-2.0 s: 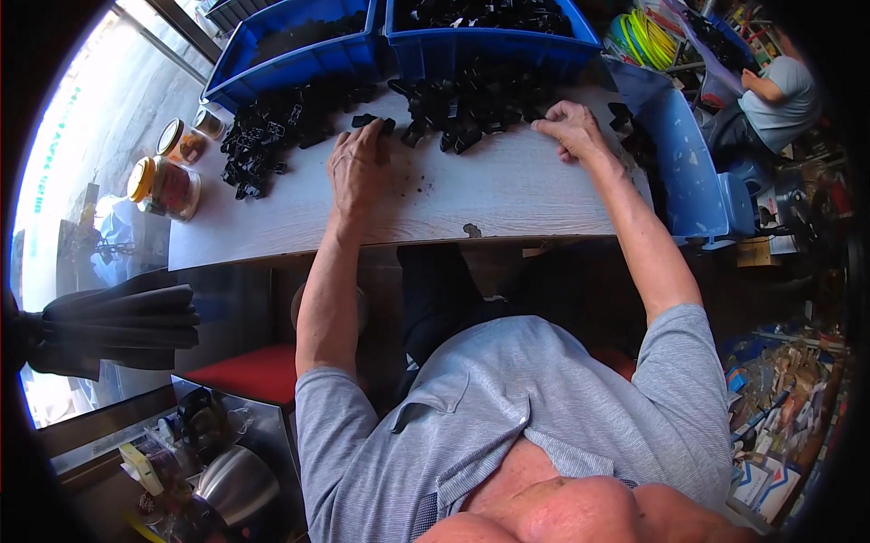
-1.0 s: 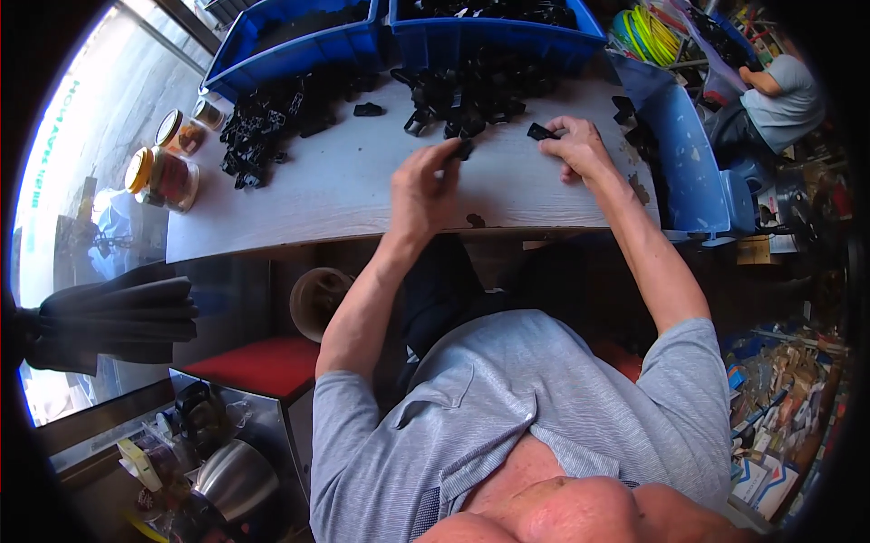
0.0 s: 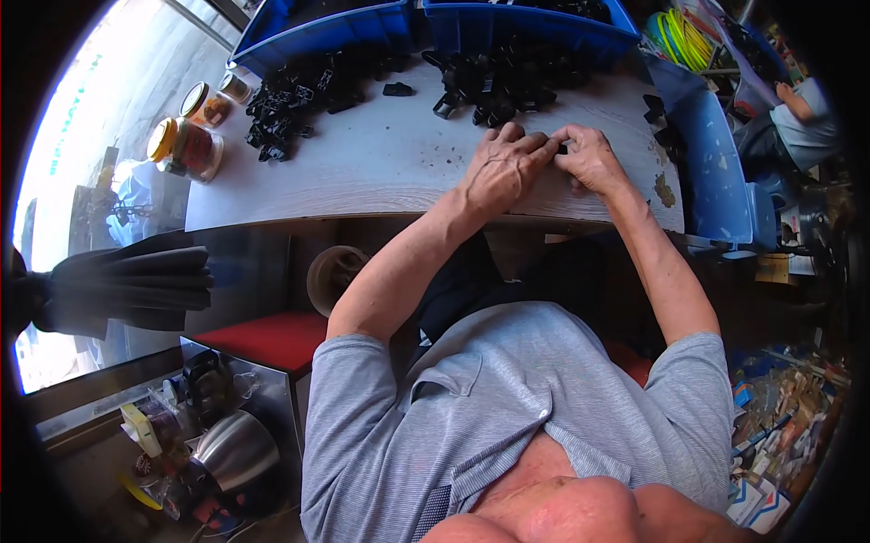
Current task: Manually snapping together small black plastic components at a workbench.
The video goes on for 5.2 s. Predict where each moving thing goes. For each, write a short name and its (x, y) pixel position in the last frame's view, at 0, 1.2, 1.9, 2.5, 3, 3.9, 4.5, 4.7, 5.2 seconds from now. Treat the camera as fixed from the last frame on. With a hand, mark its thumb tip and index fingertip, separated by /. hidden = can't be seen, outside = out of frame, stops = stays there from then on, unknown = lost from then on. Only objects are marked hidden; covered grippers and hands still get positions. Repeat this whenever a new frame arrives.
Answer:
black plastic clip housing: (561, 148) (660, 138) hidden hidden hidden hidden hidden hidden hidden
small black plastic insert: (398, 90) (417, 93) (421, 106) (496, 125) hidden hidden hidden hidden hidden
black plastic clip housing: hidden hidden (527, 116) (527, 128) (512, 137) (500, 143) (499, 141) (499, 139) (514, 134)
left hand: (535, 165)/(559, 141) (408, 105)/(411, 100) (414, 115)/(413, 98) (507, 118)/(503, 102) (497, 144)/(509, 126) (484, 148)/(498, 132) (357, 130)/(359, 101) (307, 135)/(305, 112) (365, 136)/(370, 113)
right hand: (556, 159)/(554, 146) (651, 128)/(655, 128) (514, 128)/(517, 108) (510, 134)/(515, 137) (514, 145)/(515, 131) (505, 156)/(503, 137) (501, 152)/(509, 139) (499, 151)/(508, 139) (516, 144)/(526, 135)

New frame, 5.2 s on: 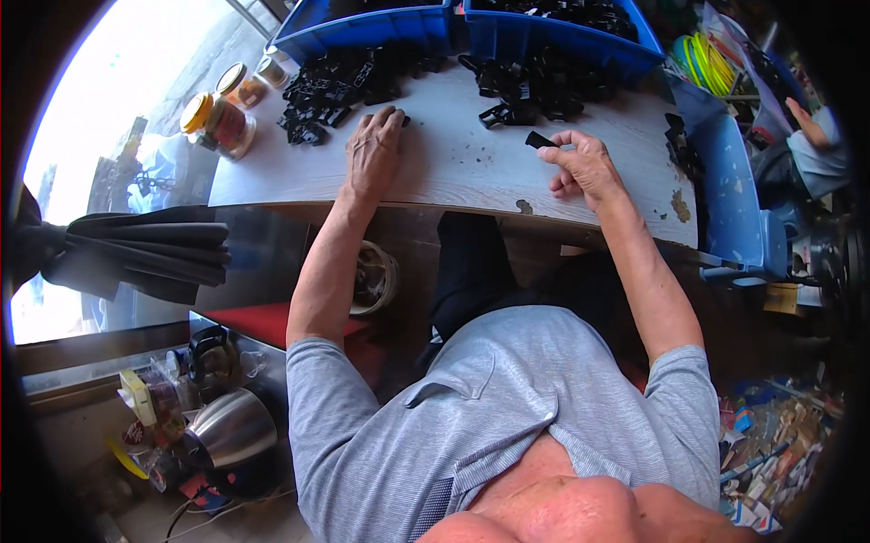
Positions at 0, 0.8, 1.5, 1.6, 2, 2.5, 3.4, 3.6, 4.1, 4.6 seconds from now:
small black plastic insert: (404, 121) (467, 140) (457, 136) (471, 144) (560, 144) hidden hidden hidden hidden hidden
black plastic clip housing: hidden hidden (572, 138) (571, 146) (572, 152) (584, 155) (594, 145) (600, 145) (628, 141) (684, 153)
small black plastic insert: hidden hidden hidden hidden hidden hidden hidden hidden (366, 127) (402, 130)
left hand: (396, 132)/(404, 110) (459, 150)/(462, 132) (453, 151)/(454, 129) (467, 155)/(468, 133) (548, 150)/(558, 133) (559, 166)/(584, 144) (348, 142)/(345, 131) (318, 136)/(316, 115) (354, 136)/(354, 114) (377, 135)/(377, 115)
right hand: (541, 151)/(551, 144) (586, 112)/(595, 106) (581, 146)/(587, 146) (582, 154)/(588, 151) (577, 163)/(581, 147) (589, 165)/(579, 150) (594, 155)/(600, 148) (604, 155)/(608, 149) (629, 150)/(634, 149) (682, 140)/(687, 142)

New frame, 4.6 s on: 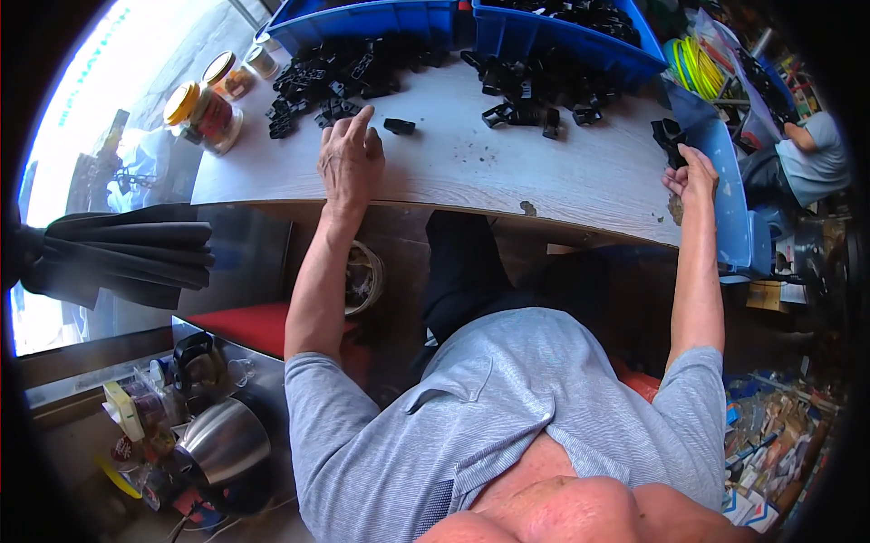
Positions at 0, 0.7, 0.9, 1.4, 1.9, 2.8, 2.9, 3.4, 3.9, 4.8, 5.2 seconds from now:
small black plastic insert: (398, 126) (412, 109) (428, 117) (464, 137) (554, 145) hidden hidden hidden hidden hidden hidden
black plastic clip housing: (586, 115) (589, 117) (587, 116) (582, 133) (566, 156) (577, 161) (575, 162) (573, 153) (647, 136) hidden hidden
small black plastic insert: hidden hidden hidden hidden hidden hidden hidden (329, 125) (368, 124) (445, 145) (439, 146)
left hand: (372, 131)/(373, 109) (414, 130)/(416, 117) (418, 131)/(419, 115) (457, 149)/(461, 128) (538, 149)/(549, 134) (555, 175)/(573, 152) (551, 174)/(569, 153) (324, 134)/(323, 113) (368, 124)/(358, 121) (437, 156)/(439, 140) (429, 157)/(432, 140)
right hand: (676, 144)/(679, 145) (587, 127)/(593, 109) (583, 126)/(586, 112) (582, 141)/(587, 133) (572, 165)/(571, 153) (572, 170)/(567, 157) (570, 169)/(567, 157) (569, 162)/(573, 150) (642, 142)/(645, 142) (641, 126)/(661, 119) (648, 122)/(661, 122)

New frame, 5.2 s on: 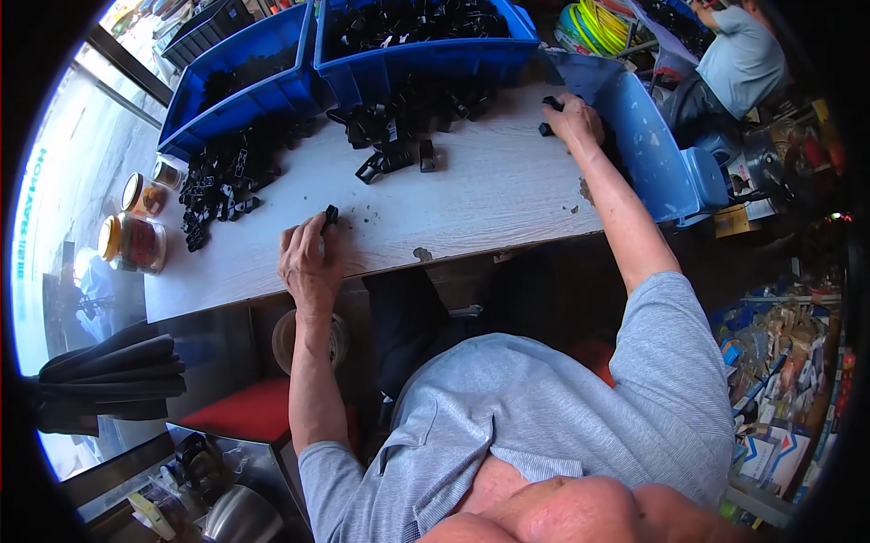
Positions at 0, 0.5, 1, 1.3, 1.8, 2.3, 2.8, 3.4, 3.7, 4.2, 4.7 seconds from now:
small black plastic insert: (330, 216) (327, 218) (332, 213) (327, 214) (331, 208) (396, 196) hidden hidden hidden hidden hidden
black plastic clip housing: (427, 155) (427, 155) (427, 155) (427, 155) (430, 156) (419, 193) (438, 187) (458, 173) (568, 109) hidden hidden
small black plastic insert: hidden hidden hidden hidden hidden hidden hidden hidden (273, 206) (285, 191) (300, 195)
left hand: (325, 229)/(322, 213) (324, 230)/(320, 215) (325, 228)/(321, 211) (324, 226)/(319, 209) (328, 223)/(323, 207) (385, 206)/(386, 188) (421, 211)/(434, 180) (274, 196)/(259, 182) (279, 203)/(264, 194) (281, 199)/(273, 193) (305, 199)/(298, 184)
right hand: (547, 105)/(562, 99) (582, 102)/(594, 107) (587, 105)/(605, 101) (517, 120)/(512, 95) (438, 166)/(427, 140) (434, 200)/(429, 180) (439, 195)/(430, 180) (462, 179)/(467, 164) (561, 112)/(566, 111) (447, 145)/(454, 133) (411, 163)/(418, 152)

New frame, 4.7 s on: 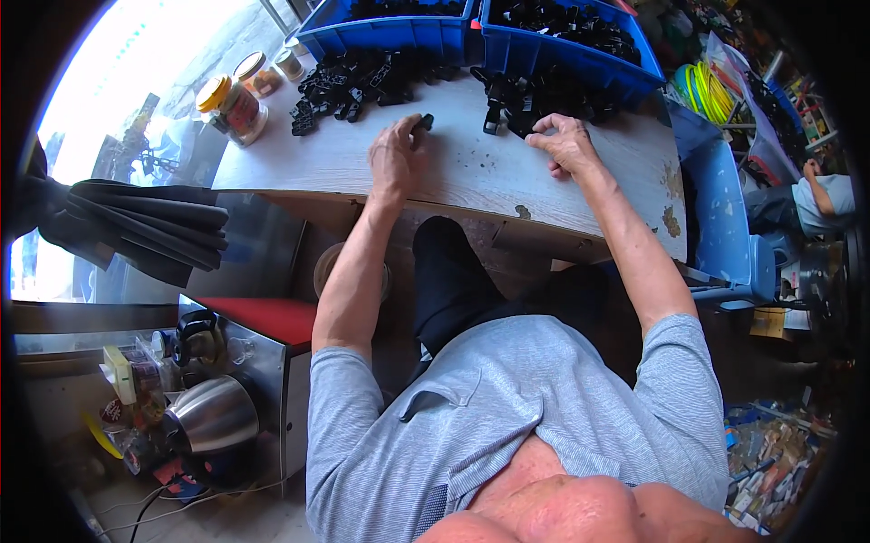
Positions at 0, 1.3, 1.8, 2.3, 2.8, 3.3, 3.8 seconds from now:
small black plastic insert: (423, 125) (503, 148) hidden hidden hidden hidden hidden
black plastic clip housing: (521, 126) (513, 150) (519, 153) (565, 146) hidden hidden hidden
small black plastic insert: hidden hidden hidden hidden (409, 105) (421, 107) (429, 107)
left hand: (426, 130)/(424, 115) (500, 152)/(511, 138) (494, 172)/(513, 148) (395, 118)/(398, 94) (407, 111)/(404, 103) (419, 117)/(415, 109) (427, 121)/(421, 109)
right hand: (530, 139)/(538, 133) (519, 164)/(515, 145) (517, 164)/(514, 150) (567, 156)/(574, 151) (631, 141)/(636, 139) (524, 134)/(529, 112) (499, 130)/(492, 105)

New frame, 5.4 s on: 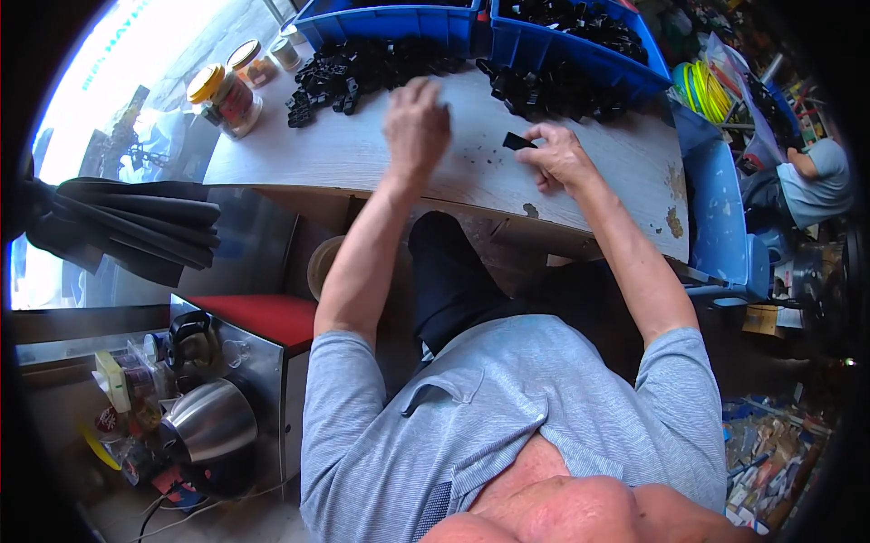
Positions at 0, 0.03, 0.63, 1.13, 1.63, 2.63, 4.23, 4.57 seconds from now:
small black plastic insert: hidden hidden (434, 111) (446, 115) (465, 125) (470, 125) hidden hidden
black plastic clip housing: hidden hidden hidden hidden (531, 112) (521, 127) (545, 148) (551, 147)
left hand: (448, 106)/(441, 82) (432, 102)/(424, 82) (413, 106)/(416, 98) (435, 119)/(438, 104) (452, 132)/(451, 123) (460, 134)/(460, 118) (521, 159)/(539, 145) (426, 95)/(430, 79)
right hand: (518, 152)/(519, 139) (524, 153)/(528, 140) (631, 133)/(634, 133) (533, 121)/(543, 112) (515, 120)/(525, 113) (529, 125)/(531, 120) (537, 159)/(538, 145) (554, 158)/(560, 149)

